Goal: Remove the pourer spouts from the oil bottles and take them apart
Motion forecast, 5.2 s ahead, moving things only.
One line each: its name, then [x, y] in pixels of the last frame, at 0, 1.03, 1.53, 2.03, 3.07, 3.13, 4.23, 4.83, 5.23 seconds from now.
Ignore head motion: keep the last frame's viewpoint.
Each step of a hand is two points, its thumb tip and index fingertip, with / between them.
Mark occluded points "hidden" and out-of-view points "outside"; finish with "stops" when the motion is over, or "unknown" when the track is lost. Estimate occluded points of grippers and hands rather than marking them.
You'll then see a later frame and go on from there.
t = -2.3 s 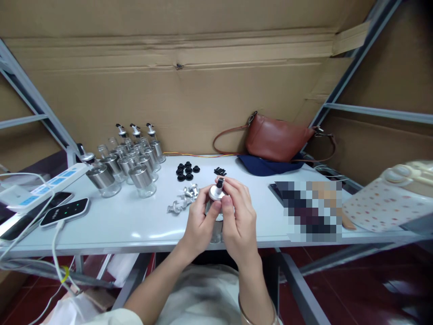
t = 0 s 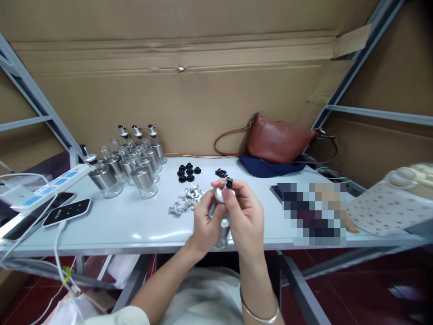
glass oil bottle with steel sleeve: [223, 226] [192, 214] [123, 191] [123, 188] [126, 180] stops
silver metal pourer spout: [222, 194] [242, 199] [231, 202] [229, 201] [216, 211] [215, 212] [206, 225] stops
black ribbed pourer stopper: hidden [243, 204] [233, 207] [228, 207] [212, 214] [211, 216] [203, 231] stops
black pourer flip lever: [229, 183] [253, 190] [241, 194] [237, 194] [224, 202] [223, 203] [213, 215] [215, 216] [216, 218]
left hand: [225, 200]/[226, 189] [192, 200]/[179, 184] [122, 173]/[99, 168] unknown
right hand: [224, 187]/[220, 187] [247, 189]/[244, 195] [232, 192]/[229, 197] [228, 193]/[223, 197] [217, 206]/[222, 196] [218, 206]/[222, 198] [210, 218]/[210, 211] [207, 217]/[210, 219] [212, 213]/[210, 226]

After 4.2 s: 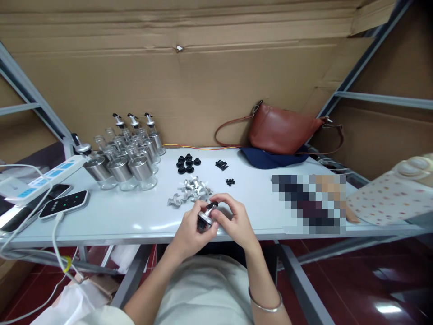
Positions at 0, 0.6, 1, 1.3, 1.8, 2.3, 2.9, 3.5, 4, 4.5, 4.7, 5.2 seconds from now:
silver metal pourer spout: [206, 217] [208, 219] [210, 217] [208, 219] [204, 217] [208, 218] [207, 212] [209, 214] [209, 213] [210, 211] [212, 207] [215, 210]
black pourer flip lever: [213, 207] [216, 208] [216, 210] [217, 211] [214, 208] [222, 203] [230, 198] [234, 171] [228, 170] [227, 168] [227, 168] hidden
left hand: [216, 221]/[212, 211] [213, 224]/[211, 221] [214, 225]/[207, 223] [216, 226]/[212, 223] [219, 218]/[213, 215] [217, 217]/[209, 223] [215, 215]/[212, 210] [216, 216]/[213, 213] [213, 215]/[215, 208] [208, 210]/[214, 212] [209, 208]/[213, 217] [214, 211]/[218, 213]
right hand: [210, 210]/[210, 203] [207, 209]/[211, 211] [212, 205]/[210, 218] [209, 210]/[211, 210] [208, 210]/[208, 207] [214, 205]/[214, 220] [230, 185]/[222, 192] [236, 169]/[234, 170] [235, 173]/[226, 175] [216, 206]/[209, 211] [216, 207]/[212, 213] [219, 199]/[228, 217]

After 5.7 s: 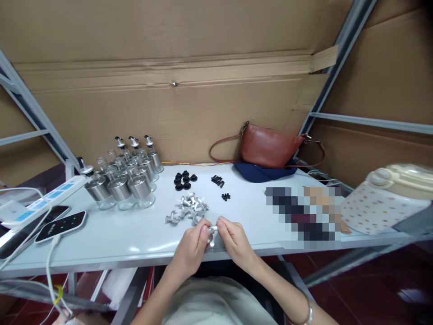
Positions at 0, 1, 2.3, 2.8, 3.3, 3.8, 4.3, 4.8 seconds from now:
silver metal pourer spout: [212, 232] [215, 232] [205, 221] [206, 222] [210, 221] [210, 218] [213, 221] [214, 222]
black ribbed pourer stopper: hidden [213, 241] [203, 228] [204, 228] [206, 228] [204, 218] [207, 222] [209, 223]
left hand: [207, 225]/[212, 237] [220, 247]/[212, 235] [207, 228]/[202, 223] [207, 228]/[203, 224] [210, 231]/[210, 224] [204, 222]/[204, 215] [209, 228]/[209, 220] [209, 226]/[209, 221]
right hand: [216, 220]/[224, 237] [219, 214]/[226, 232] [235, 201]/[229, 199] [234, 203]/[229, 205] [215, 214]/[210, 215] [215, 219]/[216, 218] [213, 218]/[211, 217] [217, 216]/[219, 225]

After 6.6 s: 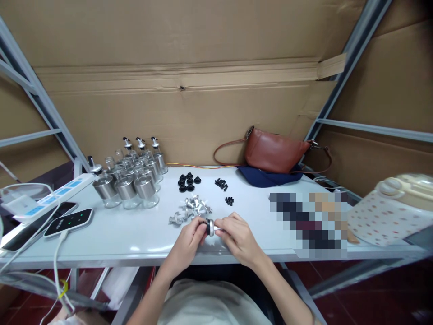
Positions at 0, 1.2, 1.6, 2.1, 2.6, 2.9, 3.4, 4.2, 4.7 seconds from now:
silver metal pourer spout: [212, 227] [221, 225] [220, 225] [219, 224] [217, 223] [220, 222] [225, 226] [223, 225] [218, 226]
black ribbed pourer stopper: [207, 227] [214, 227] [213, 226] [212, 224] [210, 222] [213, 222] [217, 227] [216, 226] [211, 225]
left hand: [206, 222]/[206, 234] [210, 231]/[211, 227] [210, 230]/[209, 224] [206, 226]/[208, 223] [203, 223]/[205, 222] [202, 223]/[204, 221] [205, 229]/[209, 230] [205, 228]/[208, 231] [200, 225]/[202, 230]
right hand: [217, 230]/[212, 230] [222, 215]/[228, 235] [222, 216]/[227, 235] [220, 220]/[221, 231] [218, 223]/[216, 227] [220, 221]/[219, 228] [224, 217]/[233, 235] [224, 215]/[231, 232] [220, 224]/[220, 224]

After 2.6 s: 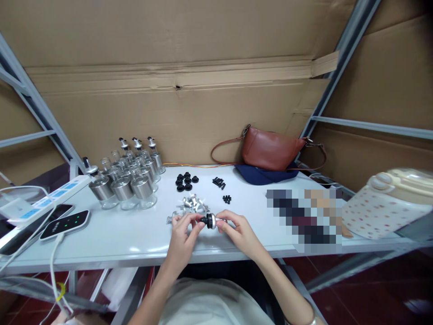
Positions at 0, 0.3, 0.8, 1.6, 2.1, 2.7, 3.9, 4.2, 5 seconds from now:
left hand: [201, 221]/[203, 220] [200, 221]/[202, 220] [203, 228]/[207, 228] [203, 226]/[205, 229] [198, 223]/[200, 228] [204, 228]/[206, 226] [205, 232]/[207, 233] [201, 228]/[201, 230] [192, 220]/[192, 220]
right hand: [215, 221]/[214, 225] [217, 219]/[216, 226] [222, 215]/[230, 232] [221, 213]/[229, 229] [218, 222]/[217, 222] [220, 218]/[220, 224] [220, 220]/[218, 227] [217, 225]/[218, 225] [222, 218]/[224, 217]

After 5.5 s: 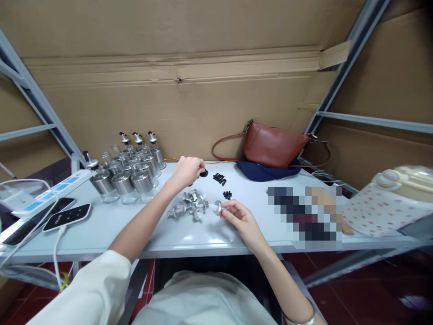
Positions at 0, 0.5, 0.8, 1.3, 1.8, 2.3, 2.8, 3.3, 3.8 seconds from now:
silver metal pourer spout: [219, 208] [216, 208] [217, 208] [208, 223] [207, 218] [204, 217] [204, 217] hidden hidden
black ribbed pourer stopper: [204, 172] [196, 176] [187, 171] stops
steel-sleeved glass oil bottle with pourer: [96, 173] [96, 173] [96, 173] [96, 173] [96, 173] [96, 173] [90, 177] [167, 204] [224, 215]
left hand: [201, 170]/[202, 172] [194, 176]/[197, 182] [176, 168]/[183, 165] [184, 180]/[183, 171] [184, 184]/[182, 171] [103, 160]/[79, 149] [92, 164]/[81, 161] [151, 185]/[145, 170] [227, 200]/[220, 186]
right hand: [221, 210]/[220, 208] [220, 210]/[219, 209] [222, 207]/[217, 208] [210, 224]/[212, 210] [212, 222]/[210, 217] [216, 216]/[213, 215] [216, 216]/[212, 215] [218, 215]/[215, 215] [245, 203]/[234, 191]

